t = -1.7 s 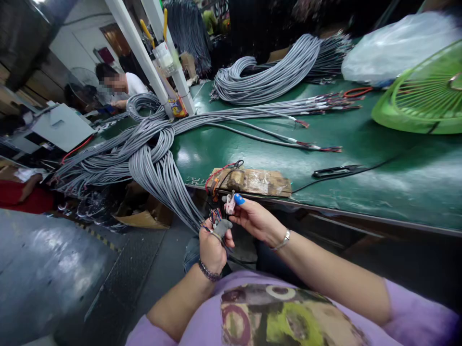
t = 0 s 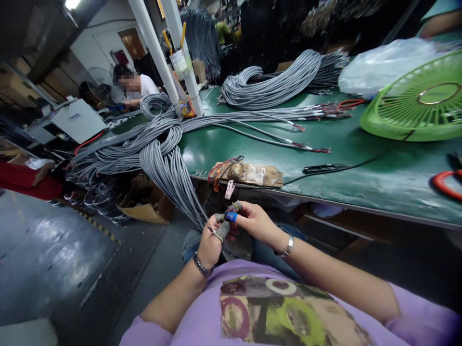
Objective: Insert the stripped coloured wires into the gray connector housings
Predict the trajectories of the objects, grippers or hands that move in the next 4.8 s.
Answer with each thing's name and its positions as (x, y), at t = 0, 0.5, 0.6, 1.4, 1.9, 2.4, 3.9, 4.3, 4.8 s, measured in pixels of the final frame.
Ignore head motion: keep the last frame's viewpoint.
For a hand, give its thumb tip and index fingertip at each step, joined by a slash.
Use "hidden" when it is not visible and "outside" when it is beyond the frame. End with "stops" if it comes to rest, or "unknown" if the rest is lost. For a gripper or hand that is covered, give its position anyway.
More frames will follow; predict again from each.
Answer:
left hand: (230, 222)/(231, 222) (233, 220)/(229, 226) (232, 216)/(228, 224) (241, 225)/(238, 228) (229, 215)/(229, 221) (236, 216)/(233, 226) (238, 220)/(233, 229) (239, 220)/(234, 226) (235, 215)/(232, 224)
right hand: (227, 216)/(231, 219) (229, 215)/(233, 218) (229, 212)/(233, 217) (224, 217)/(232, 219) (238, 203)/(237, 210) (229, 211)/(229, 213) (233, 215)/(236, 218) (235, 214)/(239, 218) (235, 209)/(238, 213)

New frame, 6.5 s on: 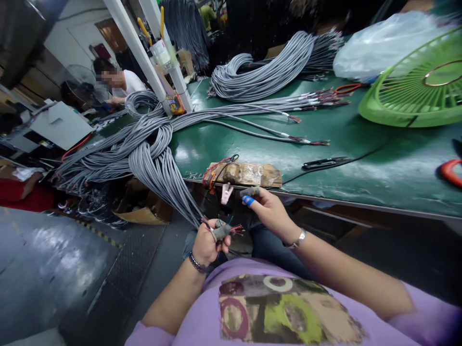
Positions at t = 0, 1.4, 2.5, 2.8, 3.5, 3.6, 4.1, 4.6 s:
left hand: (230, 226)/(228, 234) (228, 213)/(228, 216) (225, 210)/(225, 217) stops
right hand: (242, 199)/(242, 197) (234, 182)/(223, 195) (229, 183)/(221, 192) (232, 182)/(221, 192) (229, 186)/(223, 193) (229, 186)/(222, 193) (227, 184)/(222, 192) (231, 183)/(222, 194)

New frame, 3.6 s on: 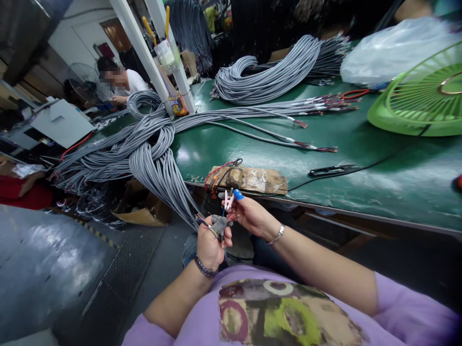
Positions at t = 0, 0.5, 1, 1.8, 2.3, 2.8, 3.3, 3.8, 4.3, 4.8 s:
left hand: (225, 218)/(224, 223) (227, 217)/(226, 223) (226, 218)/(227, 225) (238, 231)/(234, 241) (237, 231)/(234, 241) (236, 230)/(234, 240) (234, 230)/(232, 238) (225, 219)/(224, 224) (225, 215)/(226, 220) (228, 214)/(227, 220)
right hand: (233, 191)/(225, 198) (230, 189)/(225, 196) (234, 188)/(225, 199) (233, 219)/(236, 221) (233, 229)/(237, 229) (236, 230)/(237, 230) (241, 215)/(237, 220) (230, 196)/(228, 207) (236, 194)/(228, 205) (234, 191)/(226, 199)

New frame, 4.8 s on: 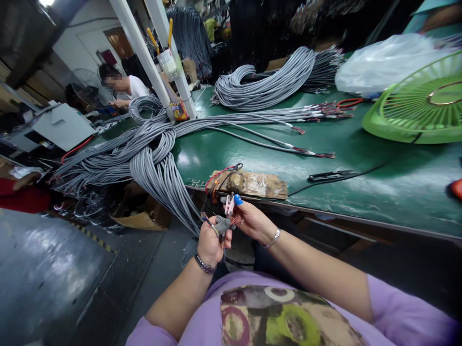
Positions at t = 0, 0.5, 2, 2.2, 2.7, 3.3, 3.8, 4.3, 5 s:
left hand: (229, 219)/(228, 225) (231, 226)/(229, 233) (246, 240)/(243, 250) (244, 245)/(241, 250) (236, 237)/(234, 245) (233, 237)/(231, 244) (233, 237)/(233, 245) (227, 232)/(228, 240) (230, 233)/(230, 244)
right hand: (235, 195)/(226, 203) (239, 194)/(229, 207) (238, 236)/(244, 240) (233, 231)/(237, 237) (228, 234)/(235, 235) (227, 236)/(233, 235) (228, 232)/(232, 236) (232, 228)/(234, 231) (228, 228)/(232, 232)

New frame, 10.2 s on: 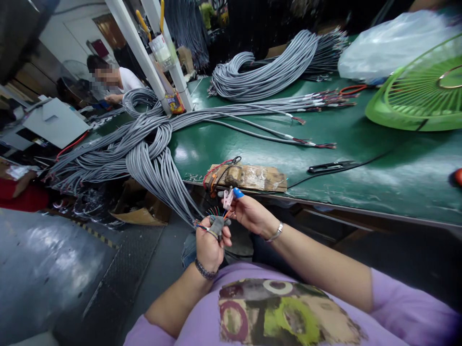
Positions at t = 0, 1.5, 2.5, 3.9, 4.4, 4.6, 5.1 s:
left hand: (222, 216)/(224, 223) (231, 225)/(233, 233) (222, 220)/(228, 225) (230, 223)/(231, 230) (231, 220)/(232, 227) (232, 220)/(232, 226) (231, 224)/(232, 231)
right hand: (233, 190)/(224, 196) (236, 223)/(236, 223) (237, 191)/(231, 202) (232, 190)/(225, 199) (230, 188)/(223, 196) (230, 188)/(225, 197) (233, 185)/(223, 196)

